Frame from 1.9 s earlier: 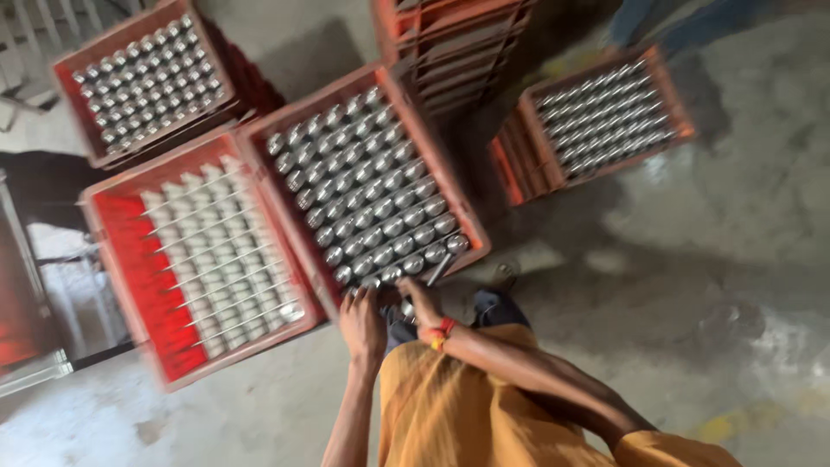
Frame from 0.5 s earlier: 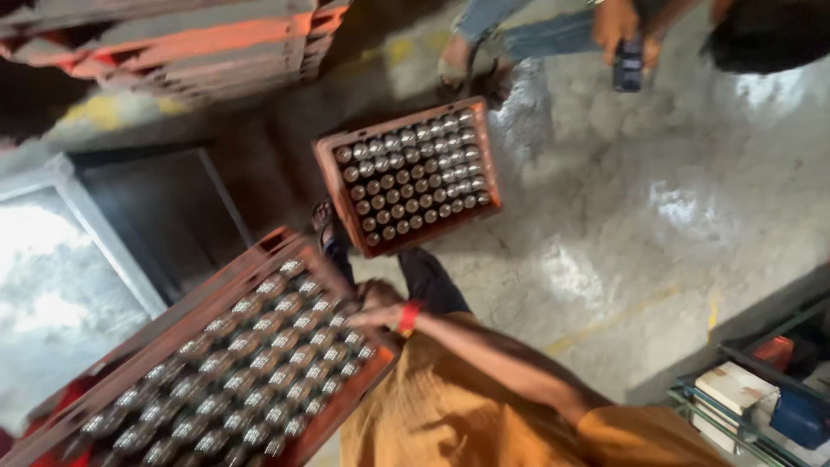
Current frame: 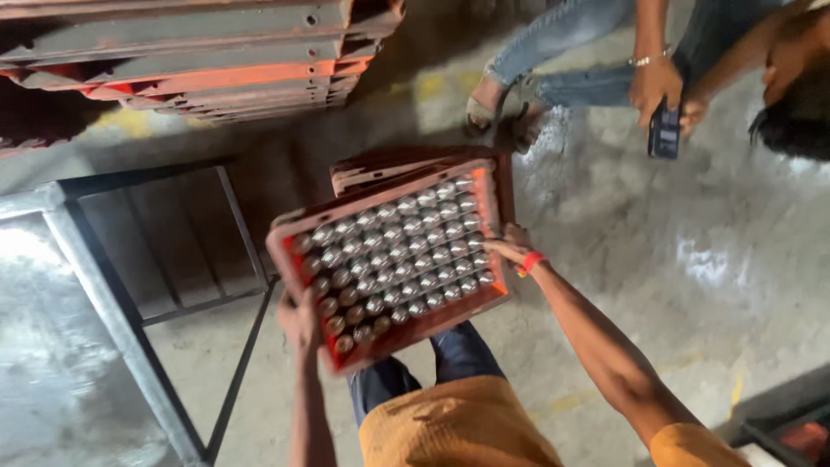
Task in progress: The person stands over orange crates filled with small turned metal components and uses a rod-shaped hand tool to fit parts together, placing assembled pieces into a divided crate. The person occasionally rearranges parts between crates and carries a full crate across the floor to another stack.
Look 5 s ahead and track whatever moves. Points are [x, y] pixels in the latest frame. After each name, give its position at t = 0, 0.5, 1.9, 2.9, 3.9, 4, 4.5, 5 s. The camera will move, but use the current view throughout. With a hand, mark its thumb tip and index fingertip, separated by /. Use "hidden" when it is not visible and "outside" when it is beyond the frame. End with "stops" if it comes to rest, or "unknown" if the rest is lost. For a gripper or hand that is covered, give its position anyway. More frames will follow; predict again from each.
orange crate full of metal parts: [393, 259] [447, 232] [443, 229] [443, 229] [443, 229] [443, 229] [443, 229] hidden
mostly empty orange divided crate: outside outside outside outside [7, 355] stops
rod-shaped metal hand tool: hidden hidden [370, 390] outside [210, 410] [227, 420] outside outside
left hand: [310, 282]/[298, 275] [369, 225]/[336, 229] outside outside outside outside outside outside
right hand: [468, 243]/[482, 236] [506, 215]/[521, 203] [349, 403]/[362, 399] outside [178, 394]/[210, 365] [207, 402]/[216, 378] outside outside

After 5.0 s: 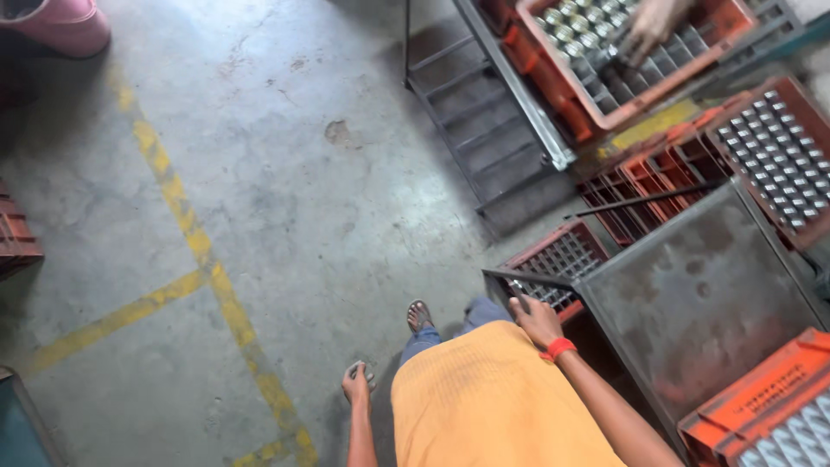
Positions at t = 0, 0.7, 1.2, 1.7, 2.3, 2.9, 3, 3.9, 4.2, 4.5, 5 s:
dusty orange crate full of metal parts: hidden outside outside outside outside outside outside outside outside [214, 21] [241, 151]
rod-shaped metal hand tool: [520, 298] [451, 143] outside outside outside outside outside outside outside [179, 48] [265, 155]
small dark metal ring tool: [361, 374] [279, 181] [221, 106] outside outside outside hidden hidden hidden hidden hidden
left hand: [362, 345]/[360, 342] [285, 160]/[285, 163] [229, 77]/[233, 87] outside outside outside outside outside outside outside [292, 82]/[314, 87]
right hand: [505, 295]/[508, 301] [436, 143]/[447, 158] outside/[329, 12] outside outside outside outside outside outside [177, 19]/[184, 47] [138, 143]/[137, 165]

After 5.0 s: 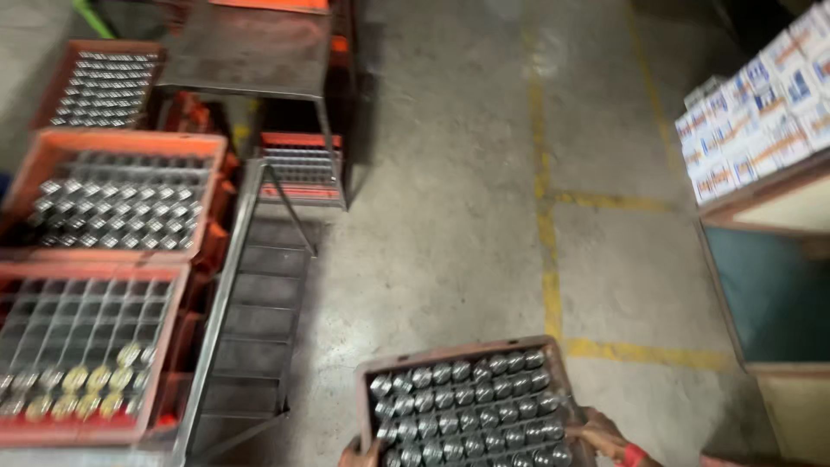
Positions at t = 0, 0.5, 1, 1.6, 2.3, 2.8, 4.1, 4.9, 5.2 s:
mostly empty orange divided crate: [270, 4] [270, 4] [270, 4] [270, 4] [278, 1] outside outside stops
dusty orange crate full of metal parts: [469, 415] [471, 270] [329, 97] [247, 41] [257, 72] [251, 59] [251, 71] [249, 64] [250, 64]
rod-shaped metal hand tool: [449, 348] [430, 220] [416, 120] [324, 45] outside outside outside stops
left hand: [386, 425]/[368, 420] [410, 243]/[402, 246] [270, 67]/[256, 90] [262, 86]/[229, 105] [265, 99]/[233, 118] [267, 88]/[257, 116] [272, 102]/[278, 123] [275, 97]/[265, 120] [279, 100]/[267, 122]
right hand: [552, 427]/[562, 417] [515, 297]/[523, 304] [400, 126]/[402, 132] [302, 50]/[314, 65] outside outside outside outside outside

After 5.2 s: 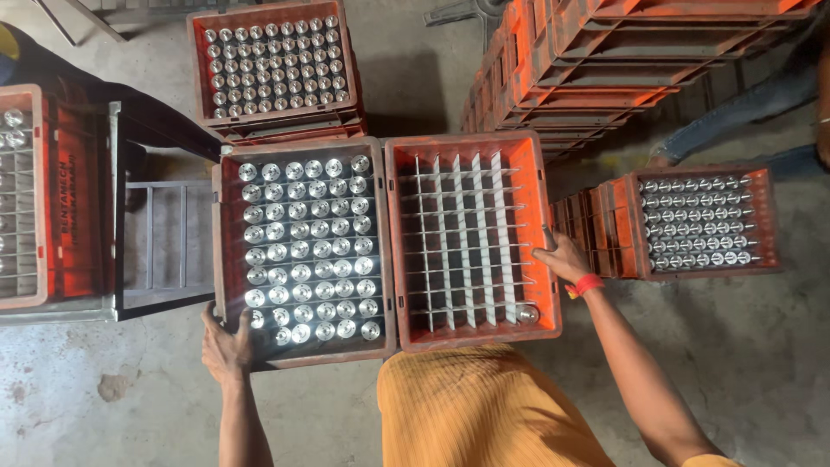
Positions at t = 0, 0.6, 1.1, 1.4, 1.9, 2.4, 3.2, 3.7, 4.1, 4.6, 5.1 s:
rod-shaped metal hand tool: [549, 237] [564, 240] [488, 333] [485, 343] [480, 314] [484, 294] [491, 289] [481, 301] [478, 304] [474, 310] [513, 283]
small turned metal component: [371, 331] [371, 331] [371, 331] [377, 338] [375, 290] [450, 327] [419, 326] stops
small turned metal component: [368, 307] [368, 307] [368, 307] [368, 307] [368, 307] [368, 307] [368, 307] [365, 311] [365, 298] [444, 335] [417, 307]
left hand: [248, 309]/[210, 302] [261, 319]/[238, 308] [364, 345]/[381, 323] [373, 335]/[387, 327] [400, 305]/[386, 297] [463, 333]/[446, 323] [409, 359]/[421, 330] [362, 325]/[354, 302] [391, 304]/[387, 302] [458, 348]/[448, 325] [410, 333]/[416, 310]
right hand: [529, 248]/[535, 242] [552, 228]/[568, 223] [500, 321]/[476, 317] [463, 357]/[465, 331] [454, 337]/[449, 310] [464, 328]/[457, 295] [469, 313]/[470, 297] [462, 328]/[464, 310] [458, 334]/[460, 311] [456, 343]/[451, 315] [489, 305]/[491, 287]

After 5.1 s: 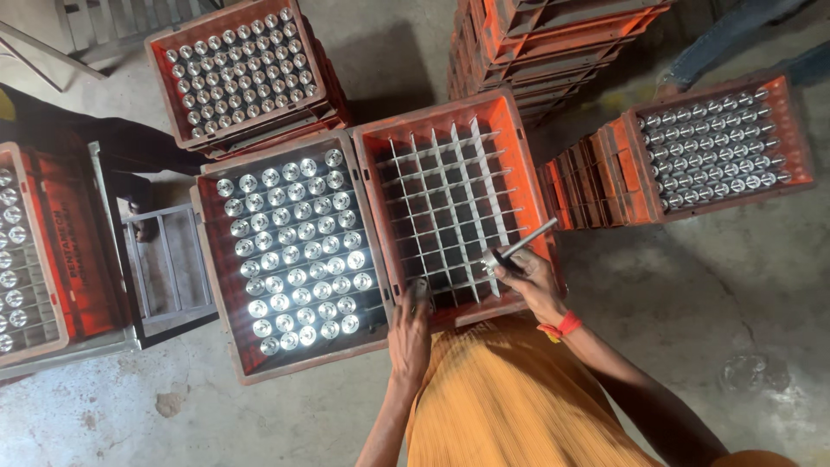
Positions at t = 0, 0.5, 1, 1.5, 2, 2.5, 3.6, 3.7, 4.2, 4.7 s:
rod-shaped metal hand tool: [517, 246] [502, 269] [479, 275] [474, 283] [528, 242] [516, 273] [476, 270] [481, 277] [530, 246] [519, 266]
small turned metal component: [363, 282] [364, 281] [346, 293] [450, 312] [413, 264] stops
small turned metal component: [357, 259] [357, 259] [357, 259] [357, 259] [357, 259] [357, 259] [446, 304] [453, 308] [402, 238] [405, 258]
left hand: [419, 314]/[422, 291] [365, 303]/[354, 277] [378, 293]/[368, 286] [468, 326]/[458, 312] [414, 296]/[414, 264] [364, 281]/[352, 268] [462, 315]/[451, 298] [468, 322]/[460, 299] [411, 266]/[401, 236] [371, 259]/[361, 244]
right hand: [495, 273]/[496, 255] [483, 291]/[483, 273] [460, 305]/[459, 283] [462, 321]/[456, 294] [504, 266]/[506, 249] [494, 295]/[494, 280] [462, 307]/[457, 278] [467, 313]/[460, 286] [505, 268]/[506, 252] [497, 289]/[497, 276]

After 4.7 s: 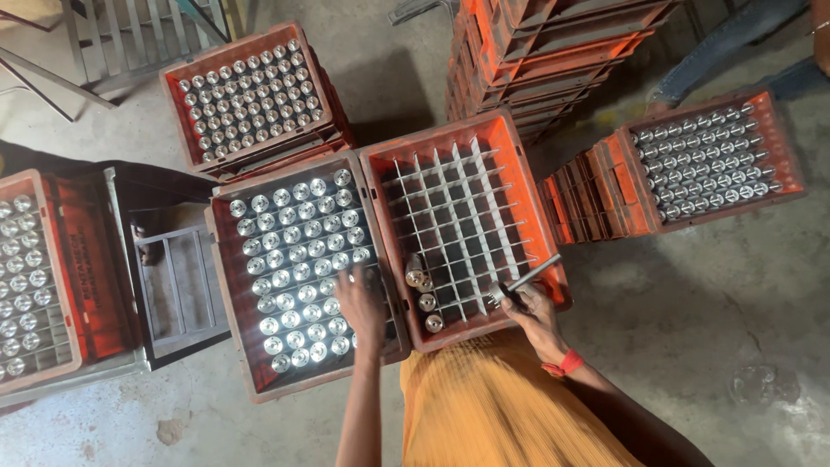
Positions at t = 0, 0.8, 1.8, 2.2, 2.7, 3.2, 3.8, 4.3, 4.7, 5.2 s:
rod-shaped metal hand tool: [524, 279] [491, 274] [497, 284] [548, 253] [533, 286] [526, 298] [491, 288] [548, 254] [541, 280] [532, 288]
small turned metal component: [361, 256] [430, 312] [468, 321] [412, 245] stops
small turned metal component: [355, 236] [355, 236] [355, 236] [355, 236] [355, 236] [344, 249] [457, 319] [404, 234] [402, 225] [402, 225]
left hand: [378, 275]/[368, 260] [444, 312]/[439, 307] [480, 333]/[471, 311] [416, 273]/[403, 242] [371, 260]/[366, 250] [360, 256]/[339, 240] [475, 331]/[465, 313] [423, 258]/[419, 238] [383, 238]/[384, 224] [359, 228]/[339, 217]
right hand: [503, 302]/[502, 288] [475, 310]/[470, 284] [483, 319]/[478, 294] [519, 275]/[520, 265] [511, 304]/[510, 290] [504, 320]/[501, 308] [476, 323]/[471, 296] [518, 279]/[519, 263] [518, 300]/[518, 284] [511, 311]/[511, 294]

